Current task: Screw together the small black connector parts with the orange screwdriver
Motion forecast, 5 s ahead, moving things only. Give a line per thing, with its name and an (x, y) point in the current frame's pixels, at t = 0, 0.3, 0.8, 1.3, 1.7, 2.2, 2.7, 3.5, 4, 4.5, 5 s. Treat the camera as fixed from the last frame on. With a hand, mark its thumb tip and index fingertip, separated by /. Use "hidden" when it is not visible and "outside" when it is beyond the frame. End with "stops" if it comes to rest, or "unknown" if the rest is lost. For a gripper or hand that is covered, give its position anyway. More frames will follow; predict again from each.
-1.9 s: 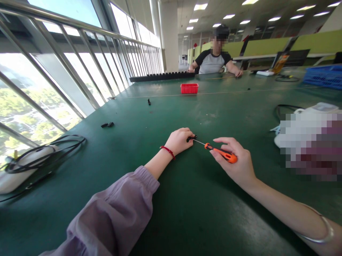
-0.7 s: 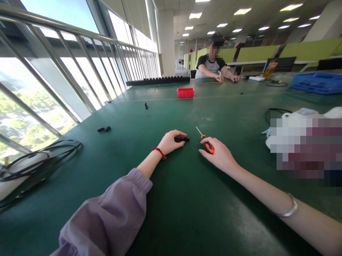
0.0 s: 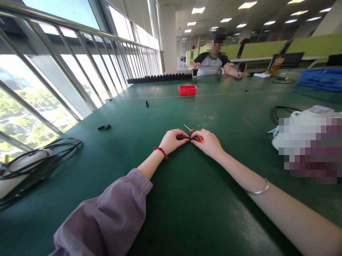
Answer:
orange and black screwdriver: (195, 134) (195, 134) (198, 134) (199, 133) (198, 134) (198, 134) (198, 134) (199, 134) (207, 146) (211, 155) (210, 150)
small black connector: (184, 137) (183, 136) (187, 141) (118, 137) (104, 145) (103, 144) (104, 144) (105, 145) (167, 132) (185, 138) (185, 138)
left hand: (188, 140)/(189, 139) (187, 136)/(188, 135) (190, 143)/(191, 143) (120, 140)/(120, 138) (101, 142)/(101, 141) (103, 145)/(102, 143) (103, 146)/(102, 144) (103, 146)/(101, 145) (170, 133)/(171, 132) (187, 140)/(189, 139) (187, 140)/(189, 139)
right hand: (192, 141)/(191, 139) (192, 141)/(192, 139) (195, 141)/(194, 137) (197, 141)/(194, 139) (197, 141)/(194, 139) (197, 141)/(194, 139) (197, 142)/(194, 140) (197, 142)/(194, 138) (201, 149)/(200, 149) (207, 155)/(207, 156) (206, 152)/(206, 151)

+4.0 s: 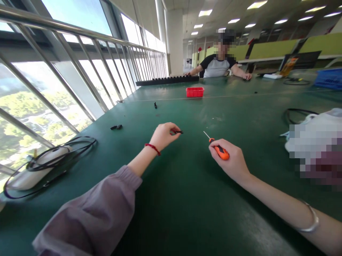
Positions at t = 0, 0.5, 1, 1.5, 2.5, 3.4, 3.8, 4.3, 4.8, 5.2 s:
orange and black screwdriver: (217, 147) (222, 155) (220, 150) (221, 152) (221, 151) (222, 151) (223, 149) (222, 150) (221, 145) (223, 147)
small black connector: (177, 132) (194, 139) stops
left hand: (179, 134)/(180, 133) (195, 140)/(197, 140) stops
right hand: (211, 150)/(210, 150) (217, 155)/(217, 156) (216, 152)/(216, 151) (217, 153)/(217, 152) (217, 151)/(220, 143) (216, 150)/(220, 142) (219, 149)/(222, 141) (217, 151)/(223, 137) (219, 150)/(225, 137) (218, 151)/(226, 135)

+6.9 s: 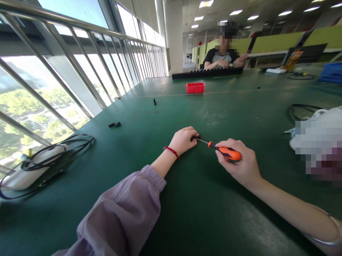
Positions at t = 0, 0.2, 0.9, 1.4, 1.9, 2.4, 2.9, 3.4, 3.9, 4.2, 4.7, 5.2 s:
orange and black screwdriver: (220, 149) (220, 149) (219, 151) (220, 153) (219, 149) (220, 152) (219, 151) (220, 149) (199, 112) stops
right hand: (218, 152)/(217, 149) (217, 153)/(217, 150) (214, 153)/(216, 146) (215, 154)/(222, 137) (217, 153)/(222, 136) (214, 153)/(219, 138) (215, 155)/(221, 137) (215, 149)/(223, 143) (194, 108)/(196, 103) (193, 100)/(200, 107) (195, 106)/(196, 104) (193, 108)/(199, 110)

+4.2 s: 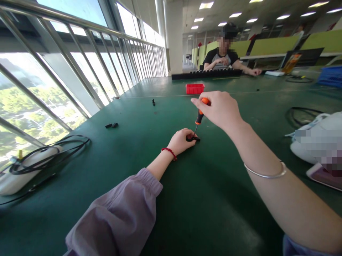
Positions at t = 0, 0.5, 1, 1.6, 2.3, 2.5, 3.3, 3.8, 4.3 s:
orange and black screwdriver: (200, 115) (201, 116) (201, 116) (207, 115) stops
right hand: (194, 102)/(200, 109) (196, 108)/(197, 106) (193, 110)/(199, 112) (204, 107)/(206, 109) (205, 105)/(207, 109) (205, 105)/(207, 110) (207, 104)/(209, 109) stops

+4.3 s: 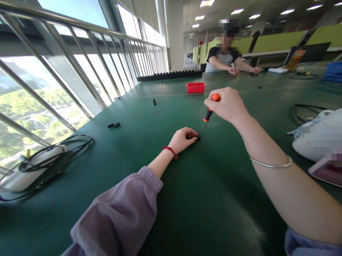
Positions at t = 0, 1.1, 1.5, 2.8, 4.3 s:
orange and black screwdriver: (209, 113) (209, 114) (207, 113) (210, 116) (215, 132)
right hand: (207, 103)/(210, 108) (208, 102)/(211, 108) (202, 102)/(209, 107) (203, 104)/(208, 110) (218, 134)/(211, 133)

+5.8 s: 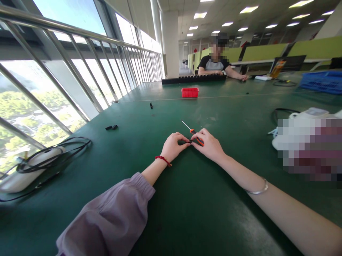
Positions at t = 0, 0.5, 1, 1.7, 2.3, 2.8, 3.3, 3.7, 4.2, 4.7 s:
orange and black screwdriver: (194, 134) (194, 135) (200, 132) (198, 133) (197, 134) (197, 135) (197, 135) (197, 135) (198, 134) (209, 150)
small black connector: (189, 142) (189, 142) (186, 141) (110, 146) (111, 146) (111, 147) (111, 147) (111, 147) (111, 147) (114, 145)
left hand: (190, 144)/(189, 143) (189, 144)/(190, 143) (189, 144)/(190, 143) (114, 148)/(111, 147) (110, 147)/(108, 146) (111, 147)/(108, 146) (112, 148)/(109, 147) (112, 148)/(108, 147) (112, 148)/(109, 148) (117, 146)/(115, 146)
right hand: (193, 143)/(192, 141) (193, 145)/(192, 143) (199, 139)/(196, 139) (198, 140)/(195, 141) (198, 140)/(195, 142) (198, 140)/(195, 142) (198, 141)/(194, 142) (198, 141)/(195, 142) (198, 141)/(194, 140) (204, 152)/(204, 151)

